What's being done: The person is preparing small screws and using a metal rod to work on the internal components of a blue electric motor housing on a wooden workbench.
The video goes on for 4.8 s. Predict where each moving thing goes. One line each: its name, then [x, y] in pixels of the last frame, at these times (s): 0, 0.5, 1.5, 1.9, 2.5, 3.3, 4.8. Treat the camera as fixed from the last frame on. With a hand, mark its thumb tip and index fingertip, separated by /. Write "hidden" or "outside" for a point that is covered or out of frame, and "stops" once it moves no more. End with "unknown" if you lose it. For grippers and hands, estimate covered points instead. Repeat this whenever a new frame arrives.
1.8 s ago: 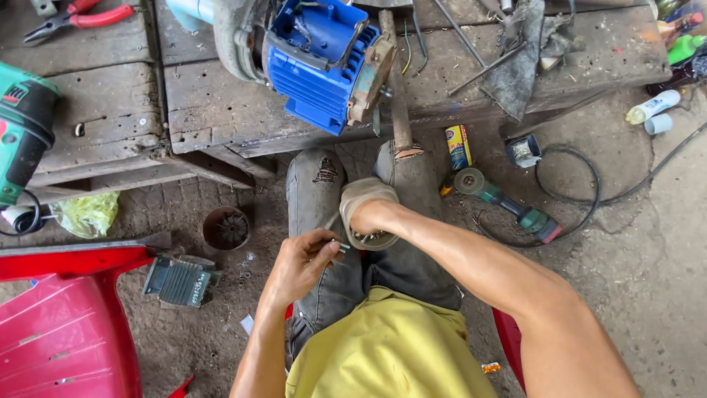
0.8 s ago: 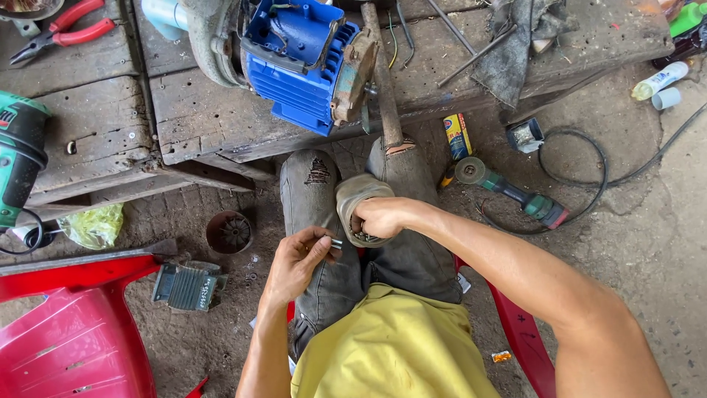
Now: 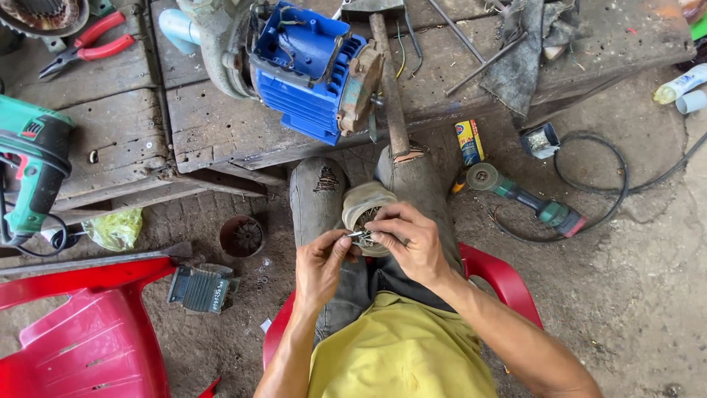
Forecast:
left hand: [347, 238]/[354, 238] [369, 240]/[373, 239] [339, 227]/[347, 231] [338, 231]/[347, 235] [339, 233]/[347, 235] [342, 231]/[350, 233] [344, 238]/[354, 232]
right hand: [373, 234]/[368, 227] [376, 232]/[375, 230] [351, 213]/[351, 213] [358, 214]/[354, 209] [357, 219]/[350, 211] [376, 234]/[364, 240] [343, 227]/[346, 210]

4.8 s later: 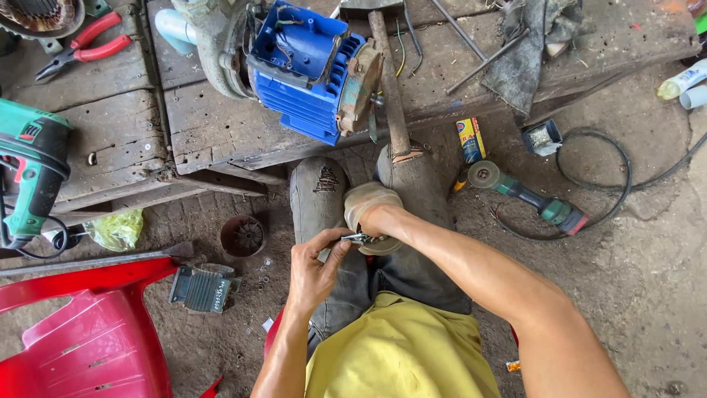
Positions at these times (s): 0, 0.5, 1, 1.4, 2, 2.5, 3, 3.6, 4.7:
small silver screw: [350, 237] [351, 237] [351, 237] [351, 234] [358, 233] [347, 227] [335, 231] [331, 238] [342, 235]
left hand: [344, 240]/[354, 234] [347, 238]/[356, 233] [346, 241]/[355, 235] [348, 238]/[357, 232] [353, 238]/[359, 232] [345, 232]/[348, 225] [333, 238]/[337, 229] [332, 242]/[333, 231] [338, 239]/[344, 231]
right hand: [343, 228]/[346, 211] [351, 234]/[357, 213] [344, 239]/[357, 239] [364, 247]/[373, 239] [385, 234]/[377, 221] [385, 233]/[376, 218] [368, 223]/[367, 220] [354, 229]/[364, 218] [369, 231]/[365, 231]

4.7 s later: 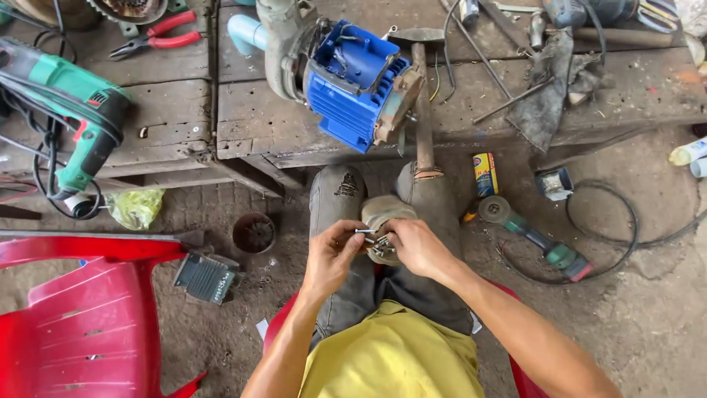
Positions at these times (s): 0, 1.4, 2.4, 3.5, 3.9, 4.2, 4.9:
right hand: [387, 235]/[382, 235] [412, 241]/[395, 220] [376, 237]/[367, 228] [361, 229]/[366, 226] [358, 241]/[364, 230] [361, 229]/[372, 236] [391, 233]/[383, 235]

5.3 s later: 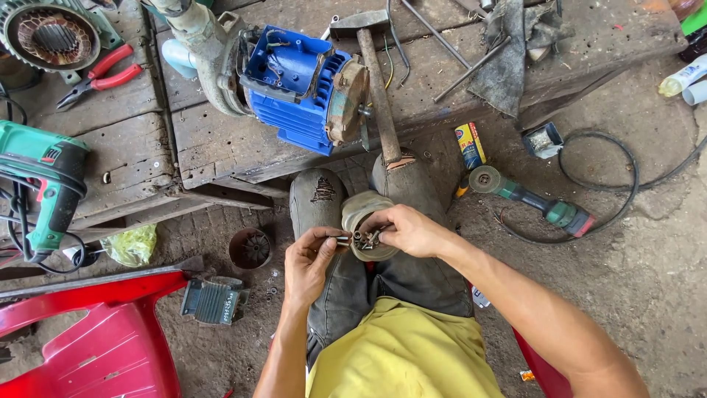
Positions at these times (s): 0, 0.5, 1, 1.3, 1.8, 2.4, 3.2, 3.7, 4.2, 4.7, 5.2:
right hand: [378, 236]/[358, 230] [381, 235]/[366, 228] [377, 241]/[365, 224] [354, 221]/[349, 212] [345, 221]/[344, 220] [358, 229]/[360, 233] [367, 236]/[364, 223] [379, 229]/[368, 221] [389, 223]/[371, 209] [390, 222]/[374, 209] [393, 221]/[377, 214]

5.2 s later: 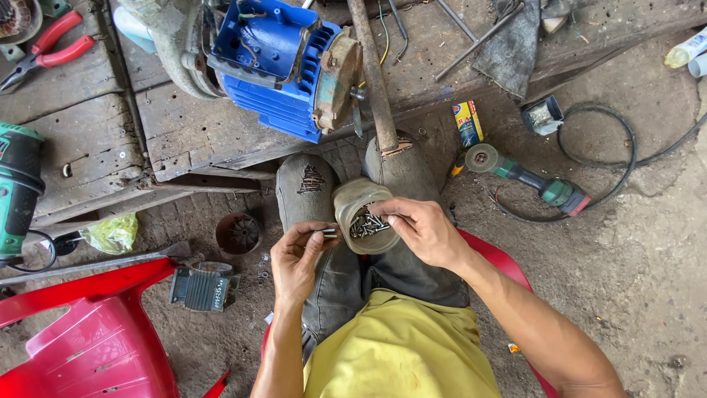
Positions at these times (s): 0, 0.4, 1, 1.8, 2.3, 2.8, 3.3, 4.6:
translucent plastic jar of screws: [366, 216] [363, 214] [362, 215] [360, 214] [364, 209] [364, 209] [364, 209] [455, 15]
small silver screw: [328, 230] [324, 231] [323, 229] [324, 241] [362, 227] [370, 227] hidden hidden
small silver screw: [329, 235] [324, 235] [324, 234] [320, 251] hidden hidden hidden hidden
left hand: [319, 232]/[326, 227] [316, 231]/[322, 225] [313, 230]/[319, 225] [318, 233]/[326, 235] [357, 238]/[357, 231] [366, 232]/[366, 221] [357, 224]/[342, 216] [438, 20]/[394, 19]
right hand: [390, 217]/[372, 209] [351, 217]/[341, 217] [333, 205]/[332, 207] [344, 221]/[351, 229] [377, 210]/[367, 213] [386, 216]/[370, 211] [382, 223]/[362, 214] [491, 10]/outside

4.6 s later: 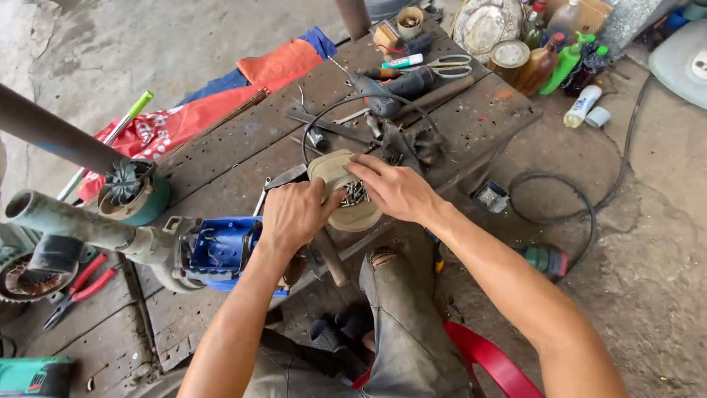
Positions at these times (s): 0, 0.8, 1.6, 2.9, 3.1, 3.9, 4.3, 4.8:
translucent plastic jar of screws: [346, 191] [341, 182] [330, 173] stops
small silver screw: hidden hidden hidden hidden hidden [224, 339] [285, 336] [301, 330]
left hand: [340, 194]/[313, 201] [323, 178]/[309, 188] [311, 144]/[300, 164] [294, 137]/[301, 127] [183, 248]/[189, 234] [222, 342]/[212, 338] [284, 341]/[272, 345] [301, 336]/[288, 342]
right hand: [369, 180]/[347, 168] [318, 181]/[325, 178] [319, 152]/[320, 145] [326, 155]/[323, 142] [369, 215]/[368, 204] [301, 325]/[302, 320] [293, 340]/[291, 332] [300, 328]/[311, 328]

